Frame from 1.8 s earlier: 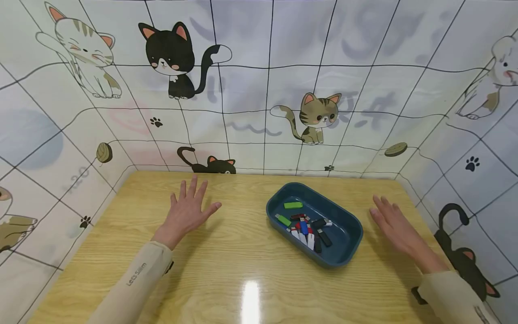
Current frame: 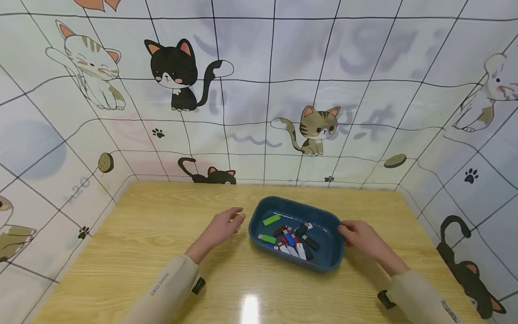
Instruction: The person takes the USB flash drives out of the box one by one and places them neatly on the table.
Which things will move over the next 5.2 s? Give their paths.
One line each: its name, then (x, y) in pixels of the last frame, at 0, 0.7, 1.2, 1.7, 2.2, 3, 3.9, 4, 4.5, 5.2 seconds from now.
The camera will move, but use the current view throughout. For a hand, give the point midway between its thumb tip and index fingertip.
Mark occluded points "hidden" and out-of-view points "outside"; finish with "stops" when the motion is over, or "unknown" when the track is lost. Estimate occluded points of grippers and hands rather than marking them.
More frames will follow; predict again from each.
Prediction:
dark blue plastic box: (296, 234) (286, 225) stops
blue USB flash drive: (290, 238) (290, 238) (290, 238) (290, 238) (292, 227) (295, 213) (340, 215) (341, 218) (340, 225) (341, 227)
right hand: (344, 233) (328, 218) (314, 207) (286, 224) (280, 230) (298, 216) (342, 219) (343, 222) (344, 234) (347, 235)

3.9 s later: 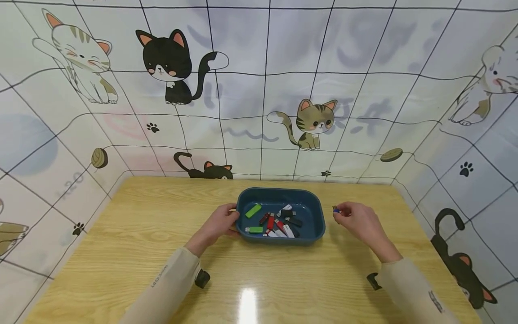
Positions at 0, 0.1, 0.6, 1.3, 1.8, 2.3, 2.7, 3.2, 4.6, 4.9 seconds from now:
blue USB flash drive: (337, 210) (337, 212) (336, 220) (337, 221) (338, 221) (337, 228) stops
white and purple USB flash drive: (288, 231) (288, 231) (288, 231) (288, 231) (288, 231) (288, 231) (288, 231) (288, 231) hidden (283, 220)
right hand: (338, 214) (339, 216) (340, 228) (343, 229) (342, 229) (333, 209) (312, 215) (292, 229) (292, 231) (291, 226)

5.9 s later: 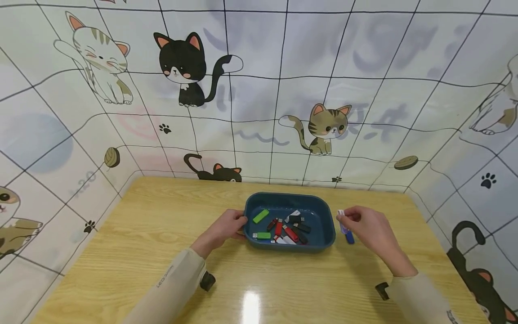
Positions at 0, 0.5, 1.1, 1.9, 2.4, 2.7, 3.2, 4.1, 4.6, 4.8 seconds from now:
white and purple USB flash drive: (342, 221) (356, 226) (362, 235) stops
right hand: (343, 217) (359, 225) (366, 236) (363, 235) (367, 220) (355, 209) (323, 208) (297, 223) (303, 229) (305, 230)

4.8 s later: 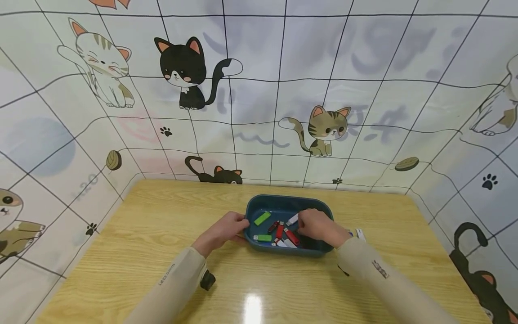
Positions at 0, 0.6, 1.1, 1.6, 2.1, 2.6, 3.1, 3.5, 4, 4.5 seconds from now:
black USB flash drive: hidden hidden hidden (304, 218) (312, 213) (337, 211) (365, 223) (374, 233) (375, 240) (374, 241)
right hand: (305, 232) (309, 230) (311, 231) (311, 228) (316, 219) (338, 217) (366, 223) (375, 231) (374, 237) (377, 242)

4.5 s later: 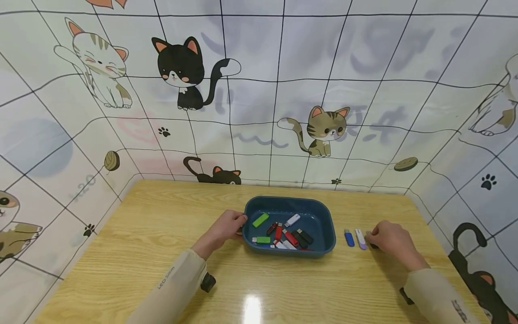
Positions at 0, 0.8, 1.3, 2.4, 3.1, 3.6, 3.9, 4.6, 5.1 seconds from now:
right hand: (376, 242) (377, 242) (376, 243) (319, 217) (302, 228) (303, 231) (304, 231) (305, 230) (308, 234)

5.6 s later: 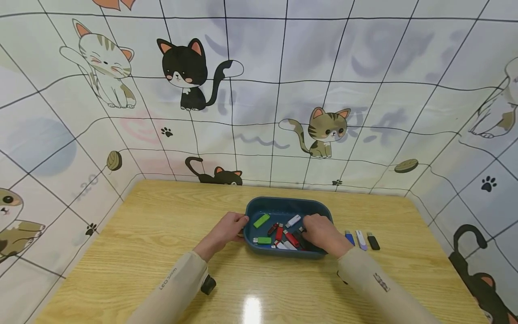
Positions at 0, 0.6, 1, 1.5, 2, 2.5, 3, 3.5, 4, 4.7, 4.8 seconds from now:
black USB flash drive: (303, 230) (303, 229) (303, 226) (308, 222) (317, 214) (335, 211) (358, 213) (376, 221) (385, 232) (386, 241) (385, 241)
right hand: (311, 235) (311, 233) (307, 231) (308, 225) (318, 218) (336, 213) (359, 212) (379, 220) (389, 229) (387, 239) (387, 239)

